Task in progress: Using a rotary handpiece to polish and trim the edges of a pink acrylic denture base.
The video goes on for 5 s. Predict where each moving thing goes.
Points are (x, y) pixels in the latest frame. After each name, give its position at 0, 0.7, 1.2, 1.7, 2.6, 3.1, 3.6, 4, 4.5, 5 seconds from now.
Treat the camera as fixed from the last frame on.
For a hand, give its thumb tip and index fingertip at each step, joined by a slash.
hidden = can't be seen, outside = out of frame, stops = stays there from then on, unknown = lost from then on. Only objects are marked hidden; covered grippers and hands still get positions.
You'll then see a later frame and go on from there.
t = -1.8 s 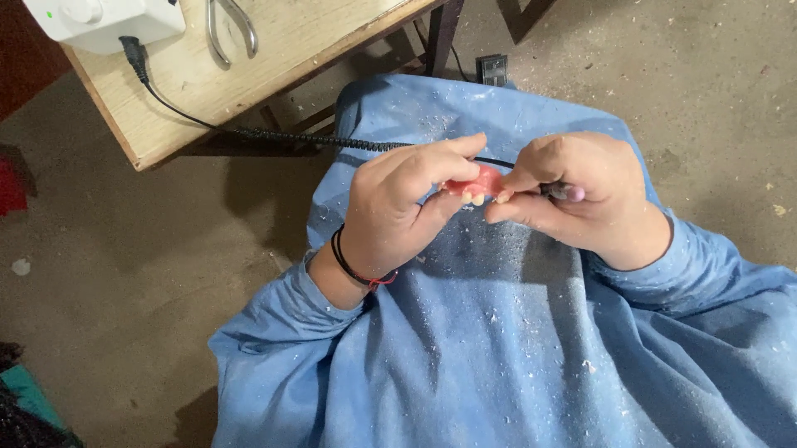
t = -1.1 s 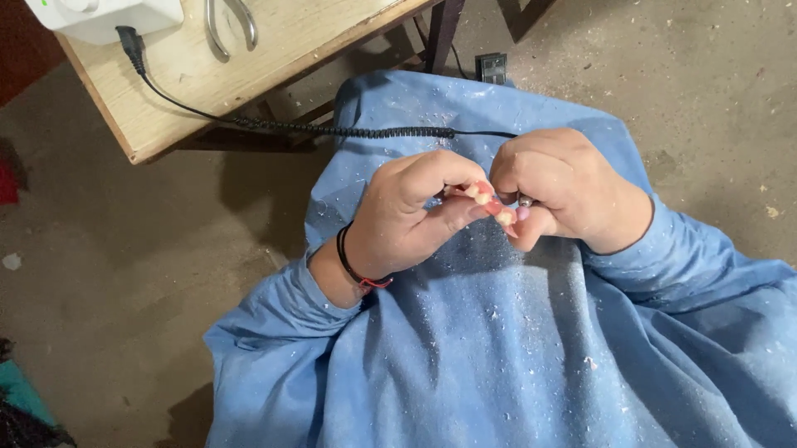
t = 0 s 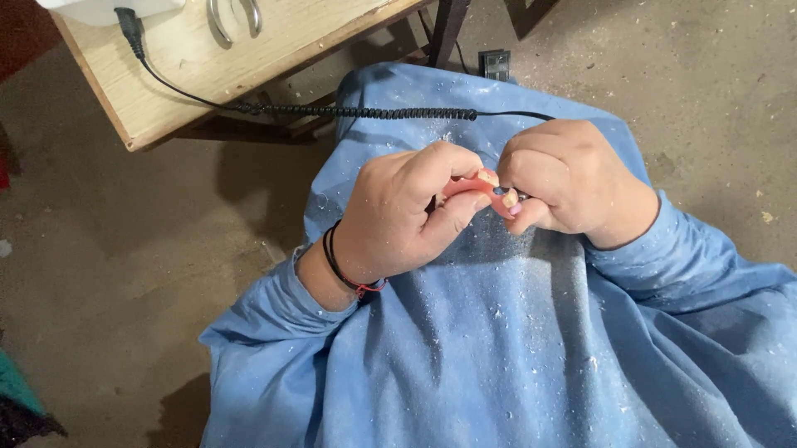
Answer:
pink acrylic denture: (486, 192) (484, 185) (485, 185) (485, 189) (483, 214) (476, 201) (478, 188) (471, 191) (465, 179) (478, 186)
corded rotary handpiece: (521, 197) (524, 194) (527, 199) (524, 196) (527, 207) (549, 204) (557, 188) (556, 225) (559, 216) (505, 178)
left hand: (476, 189)/(473, 178) (479, 184)/(474, 177) (483, 189)/(483, 177) (482, 192)/(481, 181) (470, 205)/(479, 198) (461, 201)/(461, 183) (487, 228)/(485, 136) (502, 228)/(486, 133) (493, 223)/(476, 118) (497, 235)/(494, 143)
right hand: (515, 223)/(516, 185) (503, 209)/(524, 182) (504, 216)/(528, 189) (503, 214)/(519, 185) (524, 253)/(520, 206) (506, 263)/(501, 200) (504, 214)/(505, 204) (515, 217)/(484, 186) (486, 243)/(489, 182) (493, 207)/(503, 182)

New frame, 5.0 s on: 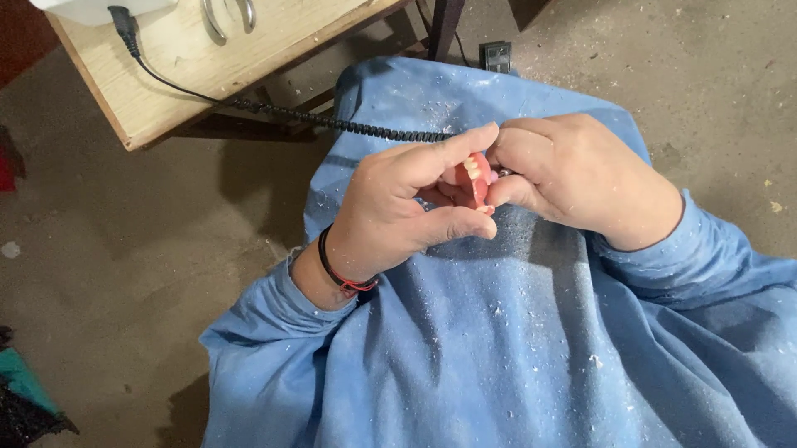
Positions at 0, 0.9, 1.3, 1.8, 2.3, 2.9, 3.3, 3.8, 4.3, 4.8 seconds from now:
pink acrylic denture: (474, 180) (475, 164) (474, 157) (471, 169) (480, 194) (482, 194) (480, 191) (478, 181) (492, 163) (489, 166)
corded rotary handpiece: (503, 172) (558, 180) (566, 188) (572, 189) (516, 174) (518, 178) (518, 178) (533, 173) (554, 169) (571, 204)
left hand: (495, 229)/(490, 136) (495, 192)/(488, 126) (477, 185)/(467, 100) (489, 207)/(495, 118) (511, 220)/(484, 169) (514, 220)/(487, 162) (516, 222)/(486, 153) (499, 241)/(478, 141) (482, 170)/(494, 148) (500, 228)/(493, 110)
right hand: (491, 201)/(502, 176) (496, 205)/(494, 181) (498, 178)/(504, 173) (513, 173)/(502, 169) (513, 193)/(508, 168) (516, 191)/(511, 173) (521, 187)/(512, 173) (511, 205)/(527, 164) (497, 187)/(493, 127) (509, 183)/(507, 165)

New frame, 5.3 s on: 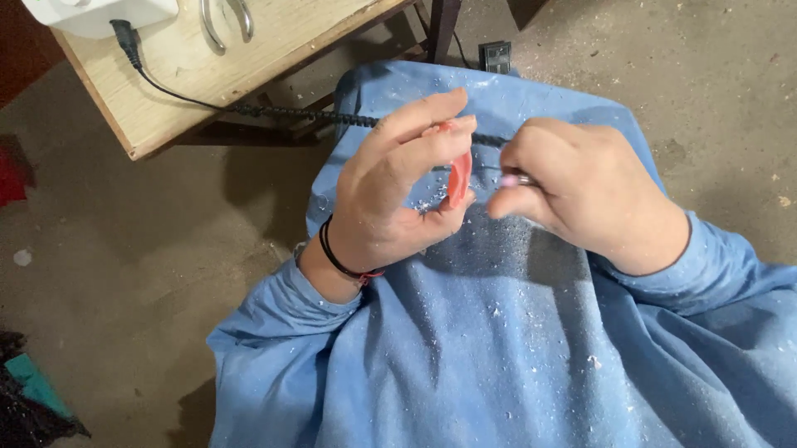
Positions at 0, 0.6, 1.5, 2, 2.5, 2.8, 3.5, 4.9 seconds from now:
pink acrylic denture: (458, 172) (455, 181) (454, 173) (453, 171) (452, 170) (452, 172) (453, 163) (472, 190)
corded rotary handpiece: (528, 180) (500, 178) (495, 166) (559, 168) (562, 162) (566, 147) (507, 171) (501, 177)
left hand: (469, 177)/(461, 143) (460, 158)/(483, 137) (449, 146)/(482, 128) (428, 156)/(480, 125) (452, 143)/(475, 133) (451, 149)/(477, 139) (472, 180)/(456, 119) (480, 151)/(490, 134)
right hand: (498, 209)/(520, 172) (464, 203)/(498, 164) (458, 191)/(501, 157) (458, 194)/(503, 168) (455, 199)/(514, 160) (454, 199)/(522, 145) (501, 199)/(495, 177) (503, 206)/(493, 201)

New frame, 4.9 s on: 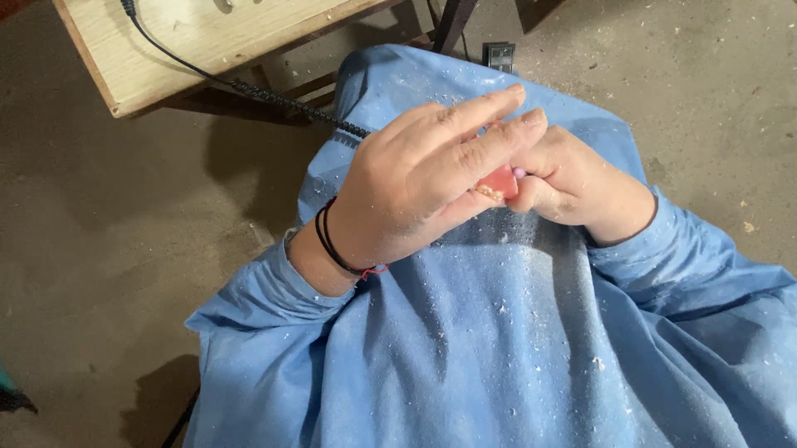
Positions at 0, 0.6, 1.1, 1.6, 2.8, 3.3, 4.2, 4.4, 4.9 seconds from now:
pink acrylic denture: (498, 183) (487, 171) (496, 183) (503, 187) (487, 178) (480, 175) (468, 160) stops
corded rotary handpiece: (522, 173) (527, 161) (532, 164) (536, 165) (533, 151) (508, 166) (541, 157) (526, 167) (521, 157)
left hand: (507, 145)/(530, 125) (514, 213)/(508, 125) (526, 222)/(511, 144) (535, 229)/(512, 145) (521, 216)/(506, 139) (505, 201)/(499, 142) (478, 187)/(506, 110) (481, 194)/(511, 121) (482, 193)/(508, 115)
right hand: (524, 202)/(508, 197) (522, 178)/(512, 163) (508, 159)/(514, 167) (540, 189)/(498, 175) (513, 187)/(522, 156) (507, 191)/(488, 181) (541, 176)/(534, 171) (509, 193)/(519, 176) (501, 188)/(491, 158)

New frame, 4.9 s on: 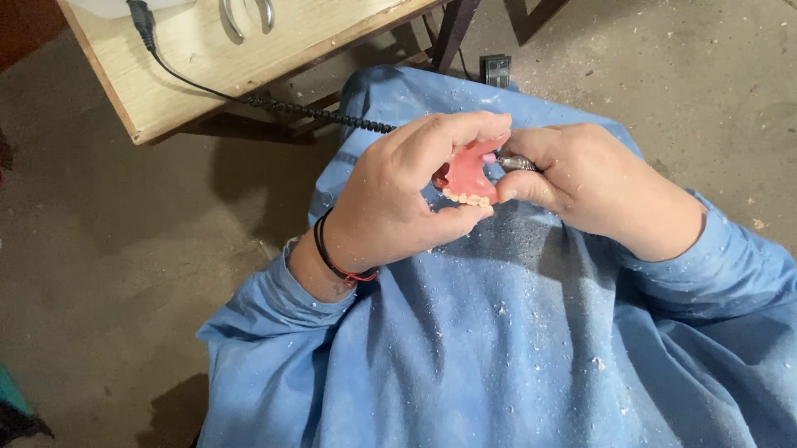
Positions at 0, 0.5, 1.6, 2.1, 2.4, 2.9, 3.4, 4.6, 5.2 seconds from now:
pink acrylic denture: (468, 173) (470, 176) (471, 175) (472, 173) (471, 168) (470, 173) (471, 175) (501, 167) (501, 180)
corded rotary handpiece: (518, 163) (518, 166) (527, 173) (523, 159) (537, 149) (520, 167) (531, 167) (596, 173) (591, 184)
left hand: (481, 198)/(501, 124) (482, 202)/(503, 131) (482, 199)/(507, 132) (480, 196)/(506, 126) (483, 193)/(504, 117) (483, 200)/(505, 125) (484, 188)/(515, 133) (493, 188)/(501, 155) (498, 201)/(506, 161)
right hand: (500, 194)/(490, 165) (500, 194)/(502, 182) (502, 195)/(537, 181) (500, 192)/(517, 158) (504, 187)/(539, 159) (497, 195)/(498, 168) (500, 211)/(526, 166) (528, 175)/(540, 174) (522, 197)/(527, 160)

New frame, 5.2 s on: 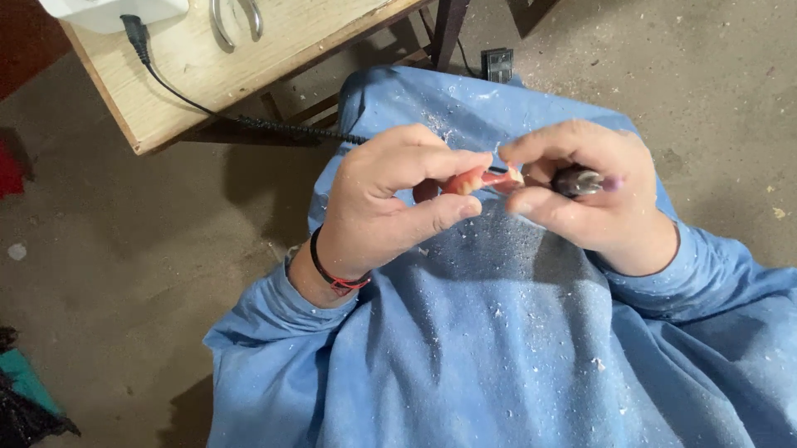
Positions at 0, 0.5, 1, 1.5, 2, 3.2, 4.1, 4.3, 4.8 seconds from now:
pink acrylic denture: (483, 180) (492, 181) (475, 158) (473, 152) stops
corded rotary handpiece: (577, 182) (585, 184) (524, 186) (517, 182) stops
left hand: (479, 203)/(484, 163) (498, 219)/(482, 198) (476, 195)/(459, 184) (482, 186)/(462, 186) (475, 177)/(458, 178) (481, 174)/(467, 174) (475, 170)/(465, 172) (482, 173)/(465, 173) (480, 174)/(466, 176)
right hand: (507, 197)/(512, 159) (510, 184)/(529, 149) (489, 215)/(516, 195) (483, 206)/(516, 192) (483, 201)/(510, 187) (481, 199)/(517, 186) (478, 197)/(522, 189) stops

